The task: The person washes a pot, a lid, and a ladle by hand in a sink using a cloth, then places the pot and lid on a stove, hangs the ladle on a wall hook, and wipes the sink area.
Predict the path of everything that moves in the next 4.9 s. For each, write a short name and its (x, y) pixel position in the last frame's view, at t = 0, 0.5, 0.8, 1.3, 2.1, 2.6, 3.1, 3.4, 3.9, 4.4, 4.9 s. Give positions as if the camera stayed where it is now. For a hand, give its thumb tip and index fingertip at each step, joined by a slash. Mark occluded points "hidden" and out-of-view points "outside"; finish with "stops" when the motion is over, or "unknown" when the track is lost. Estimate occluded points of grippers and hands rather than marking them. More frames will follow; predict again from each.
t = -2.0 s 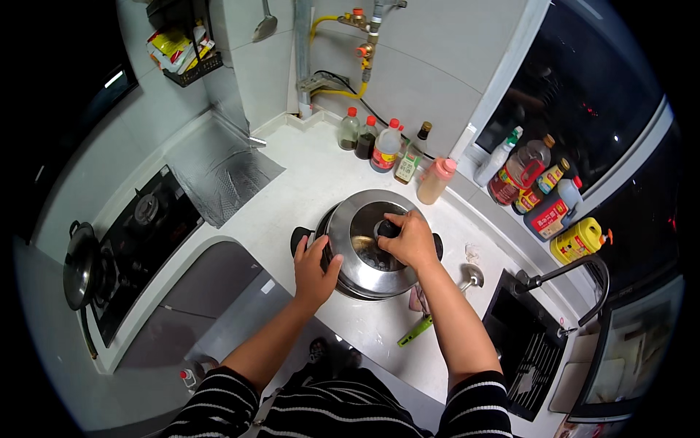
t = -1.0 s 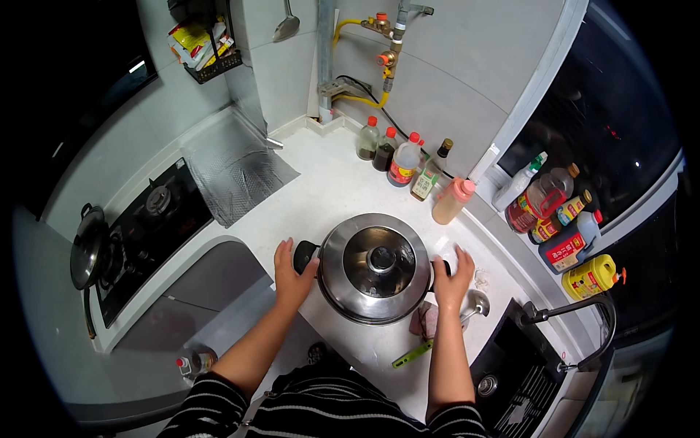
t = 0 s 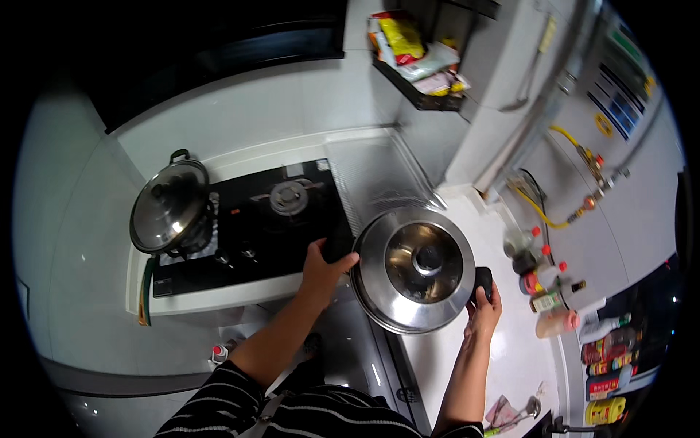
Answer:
steel pot with black side handles: (409, 273) (291, 173) (282, 172) (280, 172) (282, 178) stops
steel and glass lid with black knob: (418, 267) (289, 159) (279, 157) stops
steel ladle with green handle: (514, 420) hidden hidden hidden (506, 422) (531, 408) (503, 288) (487, 252) (510, 318) outside outside
left hand: (355, 255)/(327, 240) (225, 165)/(228, 166) (220, 168)/(223, 169) (218, 168)/(222, 171) (455, 355)/(458, 348) (508, 377)/(522, 363) (487, 266)/(502, 251) (466, 229)/(473, 219) (494, 289)/(498, 283) (512, 432)/(523, 429) (544, 430)/(554, 422)
right hand: (479, 287)/(487, 277) (357, 166)/(363, 157) (340, 158)/(346, 149) (338, 156)/(352, 156) (485, 424)/(496, 431) (507, 433)/(512, 420) (514, 331)/(500, 312) (512, 284)/(489, 268) (518, 353)/(509, 334) outside outside

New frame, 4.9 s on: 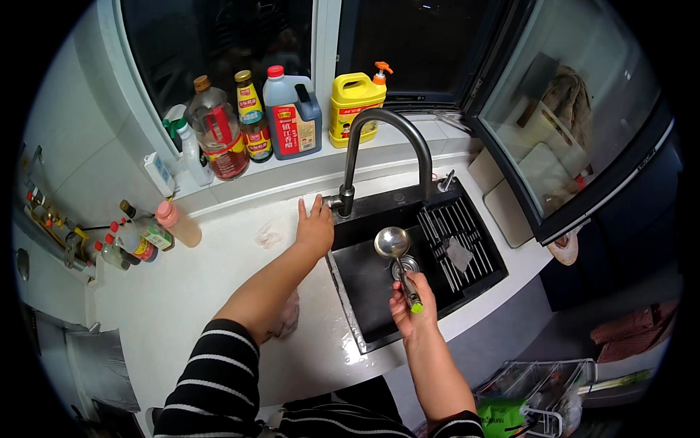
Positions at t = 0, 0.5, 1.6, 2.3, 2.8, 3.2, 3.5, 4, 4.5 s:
steel ladle with green handle: (401, 270) (410, 263) (385, 322) (387, 304) (403, 272) (413, 269) (413, 267) (411, 284) (362, 304)
dark metal faucet lever: (329, 203) (328, 205) (316, 210) (316, 210) (316, 210) (323, 208) stops
left hand: (333, 228)/(330, 208) (357, 235)/(347, 208) (399, 289)/(399, 291) (406, 278)/(406, 281) (383, 262)/(385, 270) (343, 226)/(312, 219) (395, 291)/(386, 263) (408, 294)/(404, 286) (361, 318)/(356, 300)
right hand: (410, 271)/(404, 279) (414, 267)/(408, 276) (390, 273)/(396, 272) (394, 256)/(395, 253) (407, 270)/(403, 260) (410, 272)/(406, 268) (415, 267)/(412, 260) (422, 282)/(414, 275) (347, 306)/(338, 298)

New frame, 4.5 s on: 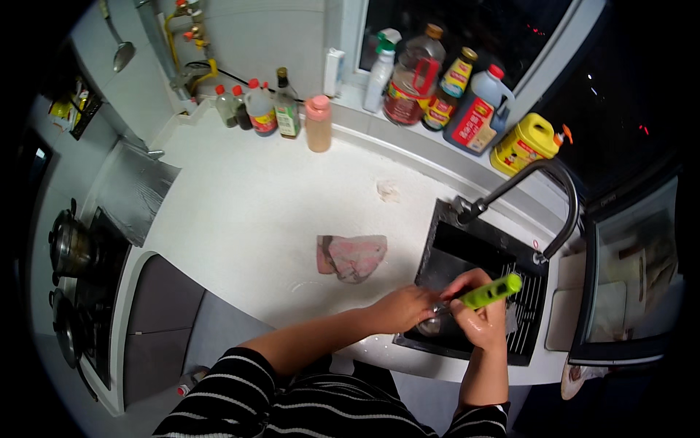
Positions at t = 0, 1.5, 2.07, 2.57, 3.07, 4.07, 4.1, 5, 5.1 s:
steel ladle with green handle: (451, 306) (107, 32) (106, 39) (108, 63) stops
pink and grey cloth: (352, 257) (352, 257) (352, 257) (352, 257) (316, 283) (413, 273) (391, 266) (417, 339) (449, 326)
left hand: (433, 316)/(437, 298) (105, 38)/(105, 38) (108, 40)/(108, 40) (130, 112)/(122, 97) (287, 273)/(287, 243) (296, 271)/(296, 244) (294, 269)/(295, 243) (324, 289)/(330, 268) (365, 294)/(371, 270)
right hand: (456, 301)/(455, 291) (110, 61)/(112, 49) (109, 70)/(113, 54) (194, 210)/(194, 187) (309, 302)/(317, 278) (391, 281)/(400, 269) (383, 279)/(390, 267) (411, 354)/(412, 346) (448, 336)/(454, 330)

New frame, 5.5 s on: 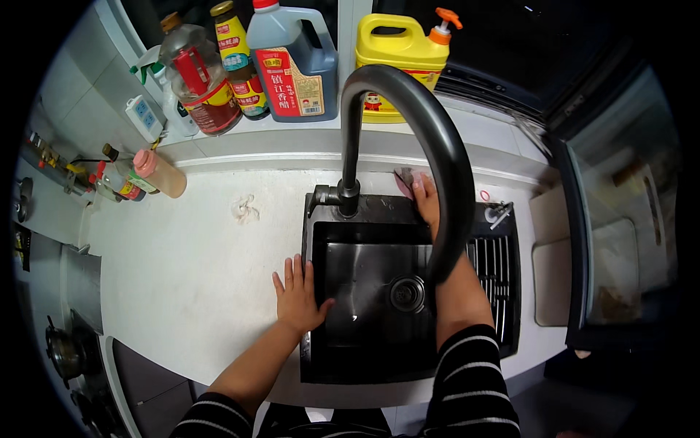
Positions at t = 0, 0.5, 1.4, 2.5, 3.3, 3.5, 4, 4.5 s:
pink and grey cloth: (410, 183) (399, 193) (371, 217) (370, 198) (296, 338) (293, 370) (474, 363) (365, 391)
left hand: (330, 300)/(305, 262) (328, 300)/(302, 263) (329, 301)/(306, 262) (333, 303)/(308, 263) (258, 293)/(250, 273) (273, 325)/(261, 301) (318, 367)/(313, 342) (311, 364)/(311, 338)
right hand: (413, 188)/(422, 178) (431, 208)/(430, 195) (386, 238)/(373, 225) (373, 211)/(368, 196) (299, 349)/(294, 338) (296, 384)/(286, 372) (474, 372)/(476, 363) (353, 402)/(348, 392)

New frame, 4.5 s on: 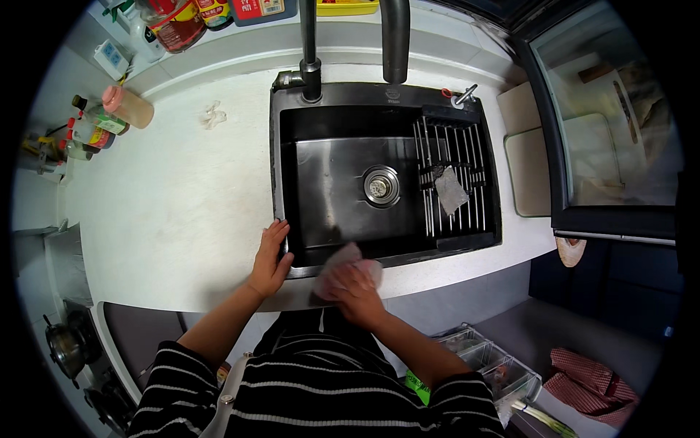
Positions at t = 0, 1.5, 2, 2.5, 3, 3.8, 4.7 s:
pink and grey cloth: (348, 273) (361, 189) (359, 195) (362, 189) (354, 191) (363, 177) (370, 195)
left hand: (290, 255)/(287, 227) (327, 180)/(310, 156) (343, 172)/(347, 177) (353, 168)/(355, 169) (342, 173)/(351, 185) (307, 112)/(258, 119) (353, 166)/(369, 171)
right hand: (339, 301)/(332, 288) (379, 164)/(362, 165) (374, 183)/(369, 196) (376, 173)/(360, 182) (359, 173)/(356, 182) (366, 171)/(368, 158) (383, 172)/(372, 166)

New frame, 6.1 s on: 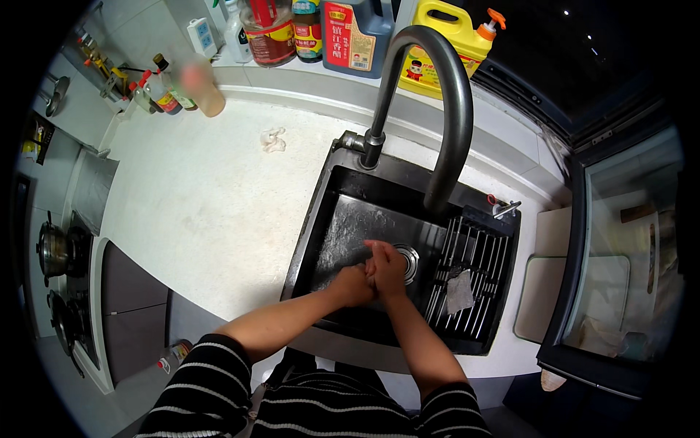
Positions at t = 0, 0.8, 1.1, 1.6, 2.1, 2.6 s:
pink and grey cloth: (370, 274) (375, 255) (379, 272) (394, 255) (490, 91) (473, 68)
left hand: (375, 292)/(372, 276) (350, 247)/(352, 222) (340, 240)/(354, 225) (379, 246)/(376, 200) (462, 1)/outside (457, 25)/(488, 22)
right hand: (375, 245)/(367, 244) (414, 265)/(407, 262) (440, 262)/(428, 264) (423, 256)/(396, 242) (519, 91)/(499, 70) (490, 69)/(474, 50)

